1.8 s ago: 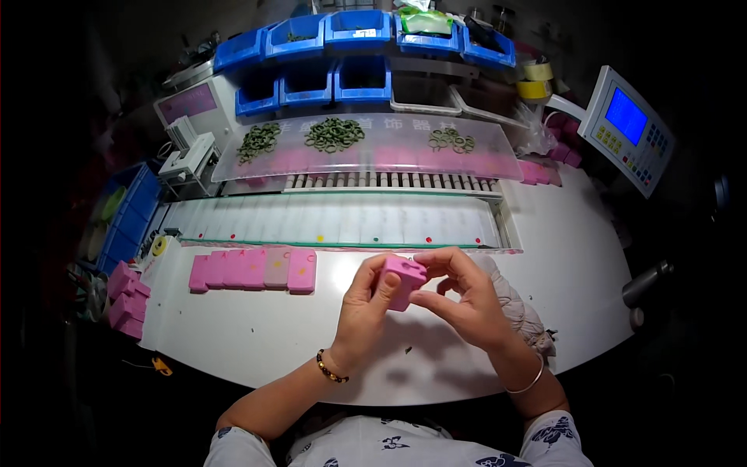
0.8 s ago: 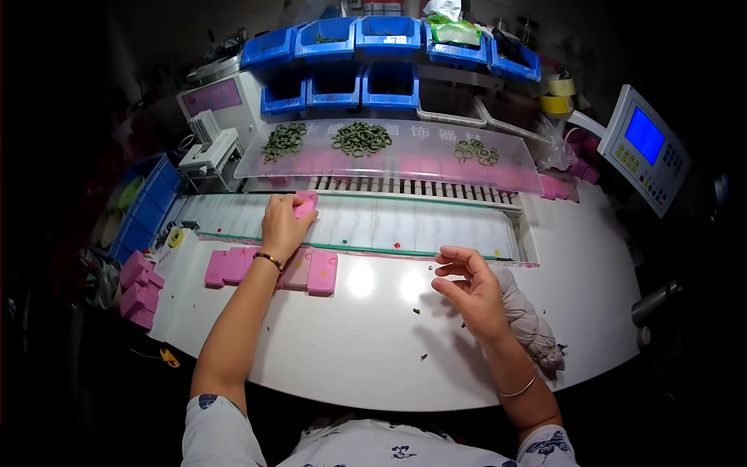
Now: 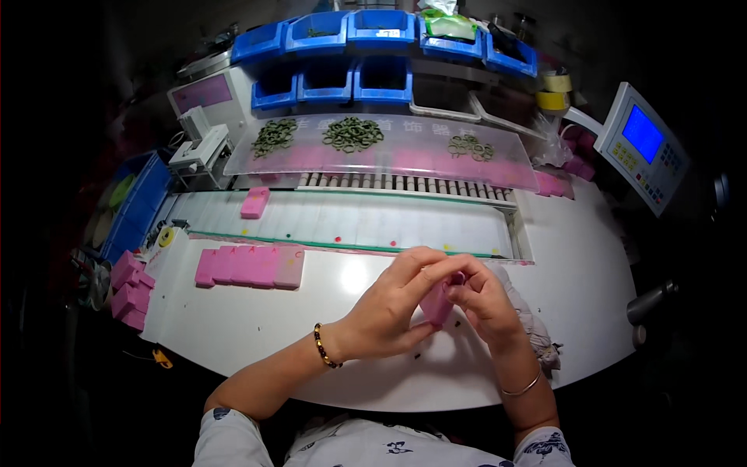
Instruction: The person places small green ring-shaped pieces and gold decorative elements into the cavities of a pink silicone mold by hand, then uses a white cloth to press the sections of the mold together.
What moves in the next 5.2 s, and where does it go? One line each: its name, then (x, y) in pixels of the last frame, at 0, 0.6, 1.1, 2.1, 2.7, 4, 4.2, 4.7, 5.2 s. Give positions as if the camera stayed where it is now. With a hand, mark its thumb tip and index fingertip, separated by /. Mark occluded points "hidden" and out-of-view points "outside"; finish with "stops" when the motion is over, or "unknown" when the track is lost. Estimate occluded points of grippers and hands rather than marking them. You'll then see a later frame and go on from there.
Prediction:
pink silicone mold: (438, 301) (433, 265) (424, 304) (391, 302) (405, 324) (407, 332) (407, 334) (383, 326) (474, 262)
green wax ring piece: hidden (447, 267) (442, 269) (432, 274) (429, 280) (427, 283) (424, 284) (432, 304) hidden
left hand: (437, 326)/(462, 259) (428, 290)/(423, 238) (432, 275)/(430, 283) (383, 238)/(401, 263) (423, 292)/(426, 292) (425, 301)/(420, 303) (422, 303)/(417, 303) (419, 315)/(412, 314) (486, 219)/(490, 234)
right hand: (444, 289)/(438, 263) (455, 276)/(453, 239) (427, 305)/(420, 265) (440, 287)/(453, 281) (432, 300)/(443, 295) (438, 288)/(428, 272) (436, 285)/(426, 275) (491, 255)/(480, 247) (470, 305)/(486, 270)

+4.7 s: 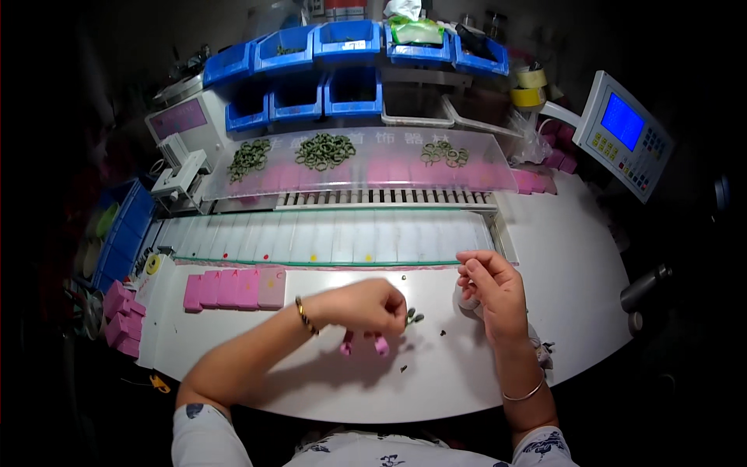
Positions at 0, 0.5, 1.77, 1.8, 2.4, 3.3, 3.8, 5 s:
pink silicone mold: (365, 342) (454, 274) (381, 305) (382, 303) (395, 312) (357, 326) (329, 279) (363, 258)
white cloth pouch: (496, 318) (496, 318) (496, 318) (496, 318) (485, 304) (434, 334) (472, 321) (516, 323)
left hand: (401, 328)/(394, 328) (462, 228)/(469, 242) (353, 242)/(405, 251) (352, 241)/(403, 250) (381, 258)/(421, 270) (340, 276)/(370, 246) (309, 247)/(337, 247) (371, 270)/(356, 251)
right hand: (470, 263)/(459, 256) (451, 316)/(464, 281) (411, 356)/(403, 350) (412, 359)/(404, 353) (494, 310)/(483, 273) (458, 340)/(419, 311) (479, 331)/(457, 308) (416, 280)/(419, 260)

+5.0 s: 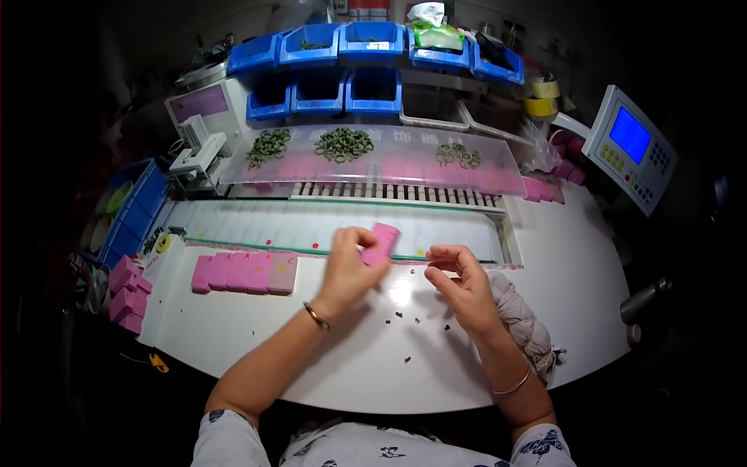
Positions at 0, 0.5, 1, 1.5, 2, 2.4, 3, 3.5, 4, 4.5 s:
pink silicone mold: (379, 244) (288, 210) (253, 208) stops
pale pink silicone mold: (281, 273) (281, 273) (367, 286) (430, 281) (409, 267) (382, 299) (373, 306) (386, 329) (381, 326) (389, 334)
green wax ring piece: hidden hidden hidden hidden (398, 255) (384, 289) (413, 288) (413, 285) (403, 275) (416, 288)
left hand: (382, 262)/(368, 242) (297, 225)/(281, 205) (368, 310)/(386, 253) (429, 310)/(432, 251) (402, 269)/(399, 234) (373, 258)/(382, 271) (360, 239)/(375, 270) (409, 299)/(413, 305) (401, 286)/(406, 292) (414, 301)/(411, 308)
right hand: (426, 272)/(429, 254) (427, 279)/(430, 255) (413, 293)/(410, 270) (424, 306)/(430, 265) (426, 295)/(434, 254) (403, 312)/(399, 296) (416, 313)/(422, 307) (414, 307)/(425, 303) (422, 298)/(423, 281) (430, 285)/(418, 278)

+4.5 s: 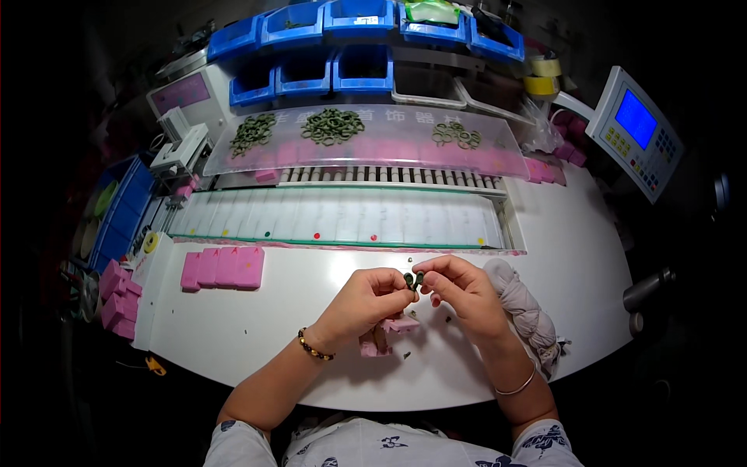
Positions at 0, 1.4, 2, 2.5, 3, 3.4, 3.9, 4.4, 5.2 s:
pale pink silicone mold: (386, 334) (448, 240) (419, 334) (397, 311) (377, 280) (410, 299) (382, 353) (246, 209) (170, 211)
white cloth pouch: (525, 313) (514, 299) (444, 311) (428, 325) (492, 298) (517, 315) stops
left hand: (412, 294)/(409, 301) (451, 187)/(459, 216) (399, 239)/(427, 239) (380, 256)/(393, 239) (376, 239)/(388, 244) (412, 299)/(402, 281) (371, 351)/(393, 311) (254, 216)/(241, 203) (276, 160)/(277, 150)
right hand: (429, 276)/(416, 270) (503, 310)/(510, 270) (470, 320)/(443, 293) (449, 342)/(411, 317) (482, 303)/(472, 264) (421, 298)/(425, 277) (424, 327)/(416, 300) (420, 301)/(418, 259) (408, 305)/(405, 270)

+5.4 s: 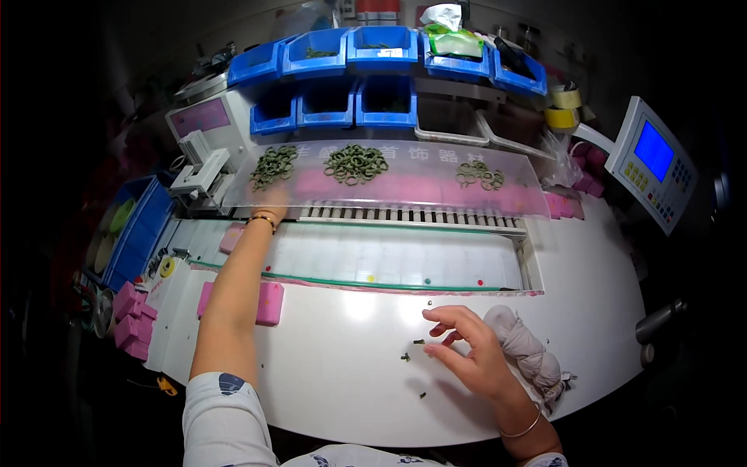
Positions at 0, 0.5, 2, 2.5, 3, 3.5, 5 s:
pink silicone mold: (270, 304) (270, 304) (293, 308) (450, 319) (440, 313) (393, 341) (401, 348)
green wax ring piece: hidden hidden hidden hidden (420, 309) (391, 323) (410, 342)
left hand: (283, 186)/(278, 179) (286, 193)/(276, 182) (301, 327)/(304, 272) (448, 362)/(450, 283) (428, 328)/(428, 277) (388, 293)/(394, 304) (389, 296)/(398, 303)
right hand: (428, 350)/(426, 316) (430, 351)/(427, 317) (419, 354)/(412, 324) (438, 340)/(449, 299) (460, 323)/(478, 273) (401, 384)/(391, 368) (417, 347)/(421, 332)

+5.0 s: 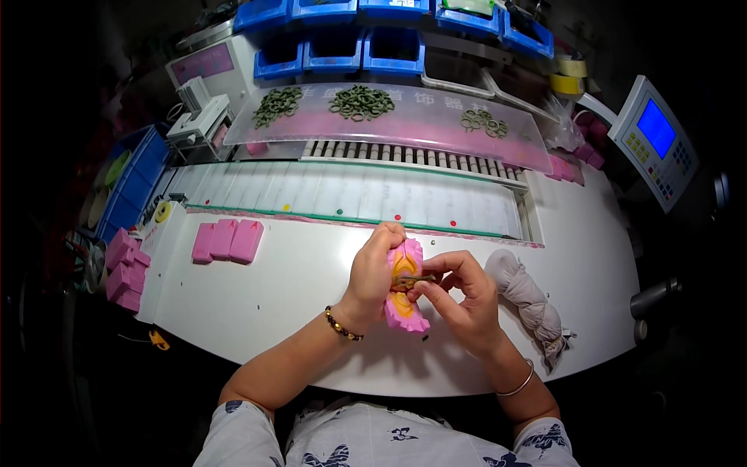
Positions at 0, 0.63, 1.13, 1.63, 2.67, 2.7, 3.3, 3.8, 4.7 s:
pink silicone mold: (405, 285) (404, 279) (412, 319) (412, 311) (402, 301) (403, 303) (418, 309) (422, 292) (450, 188)
green wax ring piece: (414, 278) (412, 288) (454, 254) (432, 252) (425, 246) (426, 247) (437, 263) (438, 263) hidden
left hand: (392, 232)/(401, 240) (388, 224)/(400, 235) (433, 250)/(441, 273) (432, 262)/(428, 265) (418, 244)/(421, 259) (420, 246)/(423, 261) (433, 274)/(434, 269) (422, 266)/(427, 259) (475, 146)/(470, 163)
right hand: (422, 283)/(427, 267) (426, 289)/(421, 282) (468, 263)/(469, 258) (458, 256)/(461, 247) (440, 274)/(446, 263) (437, 276)/(442, 267) (448, 279)/(446, 275) (444, 271)/(449, 258) (463, 261)/(478, 241)

